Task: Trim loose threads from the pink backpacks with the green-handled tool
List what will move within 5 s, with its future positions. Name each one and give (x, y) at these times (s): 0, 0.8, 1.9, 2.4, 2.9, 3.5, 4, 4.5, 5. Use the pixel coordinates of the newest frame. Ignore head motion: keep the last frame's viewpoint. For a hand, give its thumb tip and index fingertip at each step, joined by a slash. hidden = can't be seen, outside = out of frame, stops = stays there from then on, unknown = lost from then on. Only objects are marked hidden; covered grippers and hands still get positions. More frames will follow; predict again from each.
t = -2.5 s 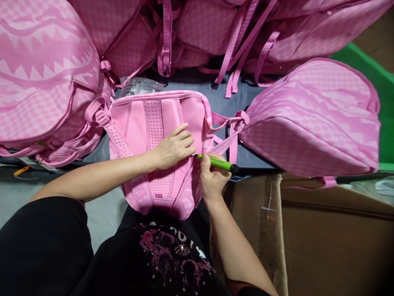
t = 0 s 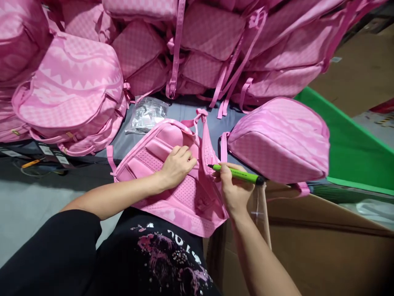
green-handled thread trimming tool: (239, 173) (196, 160) (200, 153) (200, 155) (197, 152) (199, 152) (197, 153) (192, 155) (160, 161)
pink patterned backpack: (172, 179) (181, 173) (181, 173) (182, 171) (182, 169) (182, 168) (180, 169) (180, 171) (180, 183)
left hand: (191, 160)/(190, 160) (186, 135)/(202, 120) (185, 140)/(198, 118) (185, 138)/(198, 118) (187, 137)/(198, 118) (187, 134)/(198, 119) (186, 134)/(198, 119) (166, 141)/(185, 119) (139, 155)/(150, 130)
right hand: (219, 163)/(218, 162) (188, 158)/(190, 146) (191, 153)/(186, 151) (193, 152)/(188, 151) (193, 151)/(188, 148) (193, 152)/(187, 149) (192, 152)/(186, 149) (185, 154)/(180, 150) (155, 161)/(152, 156)

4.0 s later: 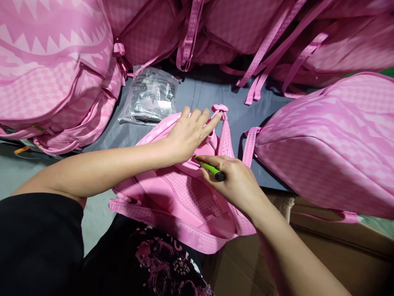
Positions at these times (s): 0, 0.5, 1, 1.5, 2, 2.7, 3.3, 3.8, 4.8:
green-handled thread trimming tool: (211, 169) (204, 178) (157, 176) (149, 171) (144, 169) (142, 170) (206, 136) (186, 121) (175, 113)
pink patterned backpack: (183, 187) (183, 197) (180, 208) (171, 198) (165, 194) (163, 197) (158, 203) (150, 184) (156, 192)
left hand: (199, 137)/(220, 115) (166, 149)/(201, 116) (131, 161)/(146, 128) (126, 153)/(148, 126) (128, 151)/(147, 126) (128, 153)/(146, 127) (115, 160)/(136, 135) (118, 155)/(138, 129) (116, 153)/(139, 128)
right hand: (204, 168)/(195, 160) (193, 176)/(186, 166) (149, 176)/(146, 167) (140, 171)/(139, 163) (136, 169)/(136, 161) (134, 172)/(134, 163) (172, 125)/(159, 120) unknown

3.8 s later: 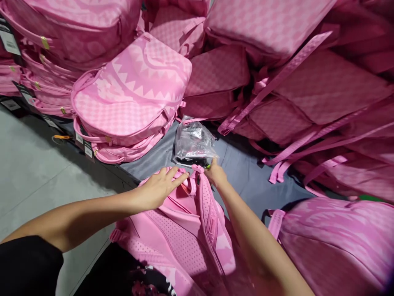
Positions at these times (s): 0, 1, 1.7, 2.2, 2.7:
green-handled thread trimming tool: (243, 194) (212, 167) (260, 210) (232, 253) (187, 218)
pink patterned backpack: (185, 234) (189, 247) (187, 264) (190, 290) (188, 266)
small black and pink tag: hidden (201, 164) (235, 187) (210, 221) (175, 208)
left hand: (159, 188)/(188, 174) (160, 186)/(188, 174) (186, 189)/(192, 173) (205, 222)/(200, 222) (154, 210)/(150, 181)

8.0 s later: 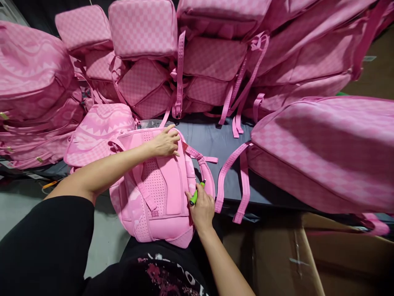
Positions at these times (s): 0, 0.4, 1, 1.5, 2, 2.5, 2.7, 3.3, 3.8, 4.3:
green-handled thread trimming tool: (196, 194) (196, 196) (196, 196) (204, 178) (197, 175) (197, 174) (197, 175) (195, 173) (195, 176) (211, 210)
pink patterned backpack: (157, 185) (155, 184) (155, 185) (154, 182) (151, 178) (149, 178) (150, 177) (148, 177) stops
left hand: (179, 156)/(172, 150) (175, 145)/(170, 141) (174, 155)/(168, 148) (177, 173)/(176, 164) (178, 171)/(176, 172) (177, 173)/(174, 174) (177, 172)/(174, 174) (176, 171)/(174, 173) (178, 171)/(174, 172) (167, 181)/(160, 177)
right hand: (188, 191)/(195, 183) (188, 193)/(196, 185) (188, 193)/(195, 185) (194, 174)/(196, 168) (184, 171)/(186, 173) (182, 170)/(184, 173) (183, 171)/(185, 174) (183, 170)/(184, 173) (185, 171)/(186, 174) (196, 198)/(199, 185)

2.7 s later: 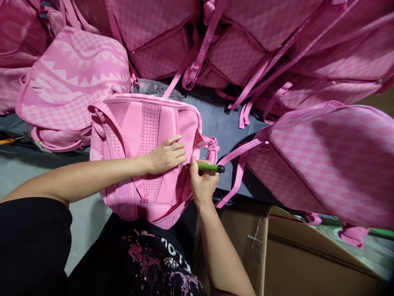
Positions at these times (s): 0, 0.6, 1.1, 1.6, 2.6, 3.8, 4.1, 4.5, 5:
green-handled thread trimming tool: (207, 167) (205, 164) (203, 167) (232, 221) (195, 199) (190, 185) (183, 176) (183, 177) (186, 177)
pink patterned backpack: (148, 159) (145, 158) (146, 160) (154, 171) (174, 207) (170, 196) (170, 194) (171, 195) (165, 192)
left hand: (183, 159)/(178, 159) (182, 157)/(178, 159) (184, 158)/(179, 157) (181, 177)/(172, 171) (178, 160)/(190, 137) (166, 161)/(185, 131) (163, 158)/(181, 131) (158, 153)/(178, 131) (175, 159)/(201, 139)
right hand: (191, 159)/(191, 162) (191, 158)/(191, 160) (194, 160)/(192, 162) (214, 202)/(226, 190) (185, 185)/(194, 177) (180, 180)/(182, 169) (174, 172)/(170, 170) (174, 175)/(171, 171) (176, 174)/(173, 170)

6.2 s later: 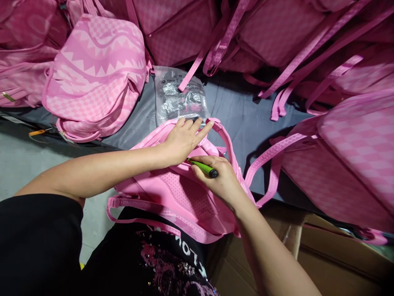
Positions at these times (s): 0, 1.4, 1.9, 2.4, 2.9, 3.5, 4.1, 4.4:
green-handled thread trimming tool: (203, 168) (185, 167) (174, 165) (175, 166) (175, 167) (171, 167) (174, 166) (188, 170)
pink patterned backpack: (183, 185) (193, 200) (194, 201) (195, 201) (198, 198) (203, 196) (200, 194) (192, 195)
left hand: (191, 144)/(211, 122) (157, 150)/(189, 121) (156, 153)/(186, 120) (151, 149)/(177, 118) (149, 148)/(173, 113) (148, 146)/(171, 114) (149, 146)/(164, 111) (147, 145)/(164, 112)
right hand: (194, 167)/(189, 162) (176, 165)/(174, 159) (165, 162)/(161, 155) (166, 164)/(162, 157) (166, 165)/(162, 157) (164, 164)/(159, 156) (168, 165)/(163, 155) (176, 167)/(173, 159)

